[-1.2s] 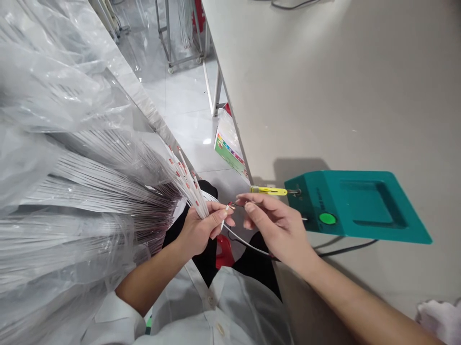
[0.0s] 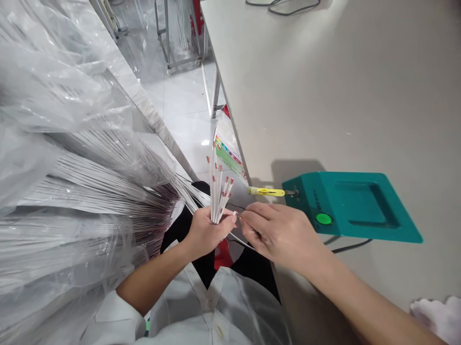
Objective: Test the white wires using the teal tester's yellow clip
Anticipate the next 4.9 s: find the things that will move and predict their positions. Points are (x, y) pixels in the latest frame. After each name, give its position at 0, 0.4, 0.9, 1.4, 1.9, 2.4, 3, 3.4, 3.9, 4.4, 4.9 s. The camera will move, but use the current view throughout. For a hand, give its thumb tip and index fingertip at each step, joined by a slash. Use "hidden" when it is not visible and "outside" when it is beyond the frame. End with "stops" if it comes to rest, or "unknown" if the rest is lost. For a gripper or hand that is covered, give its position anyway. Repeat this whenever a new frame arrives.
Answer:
bundle of white wires with red tips: (217, 206) (219, 192) (222, 188) (218, 194) (216, 195) (219, 189) (228, 186) (231, 186) (223, 190) (203, 200) (205, 205)
left hand: (235, 216)/(236, 226) (241, 202)/(241, 189) (249, 199)/(251, 196) (242, 204)/(243, 212) (242, 205)/(238, 190) (246, 198)/(245, 185) (254, 197)/(251, 181) (255, 200)/(251, 183) (248, 200)/(243, 184) (231, 210)/(231, 212) (235, 215)/(234, 216)
right hand: (247, 221)/(245, 227) (278, 196)/(275, 195) (264, 192)/(256, 191) (246, 193)/(245, 202) (246, 199)/(242, 202) (280, 190)/(274, 191) (280, 190)/(283, 199) (278, 193)/(272, 188) (268, 197)/(265, 181) (234, 215)/(229, 207) (248, 210)/(241, 205)

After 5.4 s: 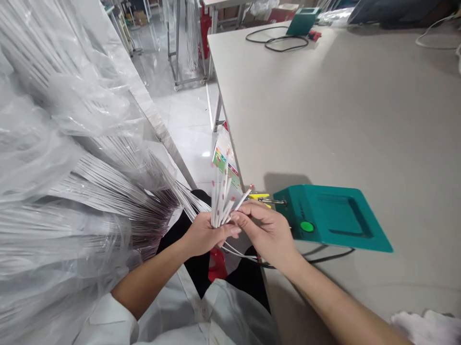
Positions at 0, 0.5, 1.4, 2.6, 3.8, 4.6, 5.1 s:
bundle of white wires with red tips: (220, 211) (204, 202) (207, 208) (203, 208) (210, 212) (221, 190) (225, 200)
left hand: (242, 227)/(236, 237) (227, 208)/(230, 208) (229, 216)/(230, 223) (230, 219)/(230, 225) (232, 223)/(233, 231) (246, 200)/(244, 187) (245, 211)/(248, 215)
right hand: (232, 213)/(231, 223) (223, 222)/(218, 230) (236, 212)/(233, 218) (229, 218)/(227, 219) (235, 219)/(230, 224) (265, 202)/(264, 201) (249, 198)/(248, 205)

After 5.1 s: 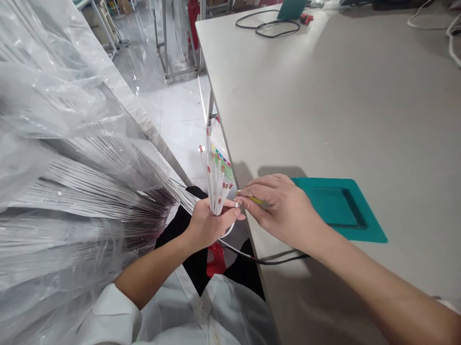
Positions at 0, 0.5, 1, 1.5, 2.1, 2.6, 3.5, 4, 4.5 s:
bundle of white wires with red tips: (216, 198) (208, 199) (204, 198) (214, 200) (207, 200) (210, 194) (216, 192) (213, 192) (196, 197)
left hand: (238, 209)/(240, 213) (234, 208)/(235, 215) (229, 206)/(228, 210) (231, 217)/(233, 223) (231, 212)/(232, 217) (233, 204)/(233, 187) (239, 201)/(235, 187) (236, 200)/(234, 187) (224, 207)/(221, 206)
right hand: (240, 196)/(240, 203) (240, 198)/(238, 206) (243, 196)/(241, 204) (230, 206)/(229, 209) (236, 204)/(230, 207) (259, 199)/(256, 194) (274, 196)/(269, 205) (254, 201)/(248, 180) (249, 211)/(238, 193)

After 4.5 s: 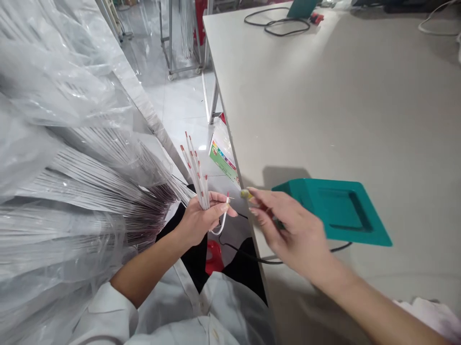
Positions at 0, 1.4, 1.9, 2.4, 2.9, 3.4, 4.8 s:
bundle of white wires with red tips: (202, 194) (219, 205) (209, 199) (205, 199) (212, 202) (207, 202) (205, 202)
left hand: (231, 204)/(227, 203) (243, 224)/(237, 233) (230, 204)/(232, 204) (232, 208)/(232, 210) (232, 212)/(231, 215) (233, 212)/(228, 216) (234, 214)/(233, 219)
right hand: (257, 209)/(247, 190) (232, 212)/(232, 221) (229, 212)/(230, 221) (239, 207)/(233, 206) (232, 210)/(233, 212) (237, 208)/(232, 212) (233, 209)/(231, 207)

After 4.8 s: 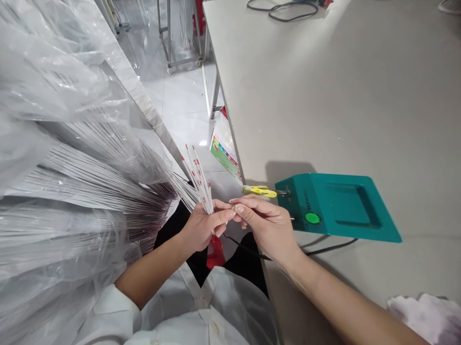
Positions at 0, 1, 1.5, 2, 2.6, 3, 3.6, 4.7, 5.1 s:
bundle of white wires with red tips: (205, 198) (205, 205) (212, 207) (212, 189) (221, 184) (225, 185) (218, 187) (210, 199) (226, 205)
left hand: (235, 211)/(234, 215) (229, 210)/(230, 218) (236, 220)/(237, 225) (236, 201)/(235, 186) (245, 195)/(243, 180) (247, 200)/(244, 182) (241, 199)/(238, 183) (235, 210)/(236, 212) (247, 223)/(241, 228)
right hand: (235, 206)/(232, 203) (241, 215)/(235, 216) (242, 215)/(234, 219) (271, 200)/(262, 190) (270, 189)/(273, 198) (267, 196)/(263, 187) (257, 198)/(255, 181) (273, 196)/(263, 188) (237, 216)/(231, 217)

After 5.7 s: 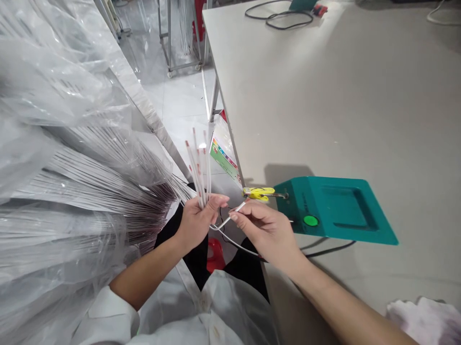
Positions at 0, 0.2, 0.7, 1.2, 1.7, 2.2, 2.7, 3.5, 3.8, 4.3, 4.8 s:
bundle of white wires with red tips: (203, 194) (213, 200) (212, 200) (209, 201) (211, 206) (205, 201) (209, 208) (207, 206) (210, 207) (215, 183) (219, 184)
left hand: (225, 197)/(229, 201) (238, 210)/(234, 210) (239, 213)/(236, 217) (233, 211)/(235, 220) (237, 221)/(230, 236) (232, 211)/(233, 223) (234, 218)/(232, 229) (233, 217)/(231, 228) (232, 215)/(231, 224) (241, 193)/(241, 182) (246, 194)/(245, 183)
right hand: (233, 213)/(235, 222) (233, 215)/(230, 222) (239, 210)/(237, 212) (238, 210)/(235, 214) (236, 221)/(236, 225) (234, 213)/(231, 212) (239, 218)/(231, 217) (239, 217)/(231, 215) (239, 220)/(240, 224) (268, 195)/(273, 196) (275, 191)/(275, 202)

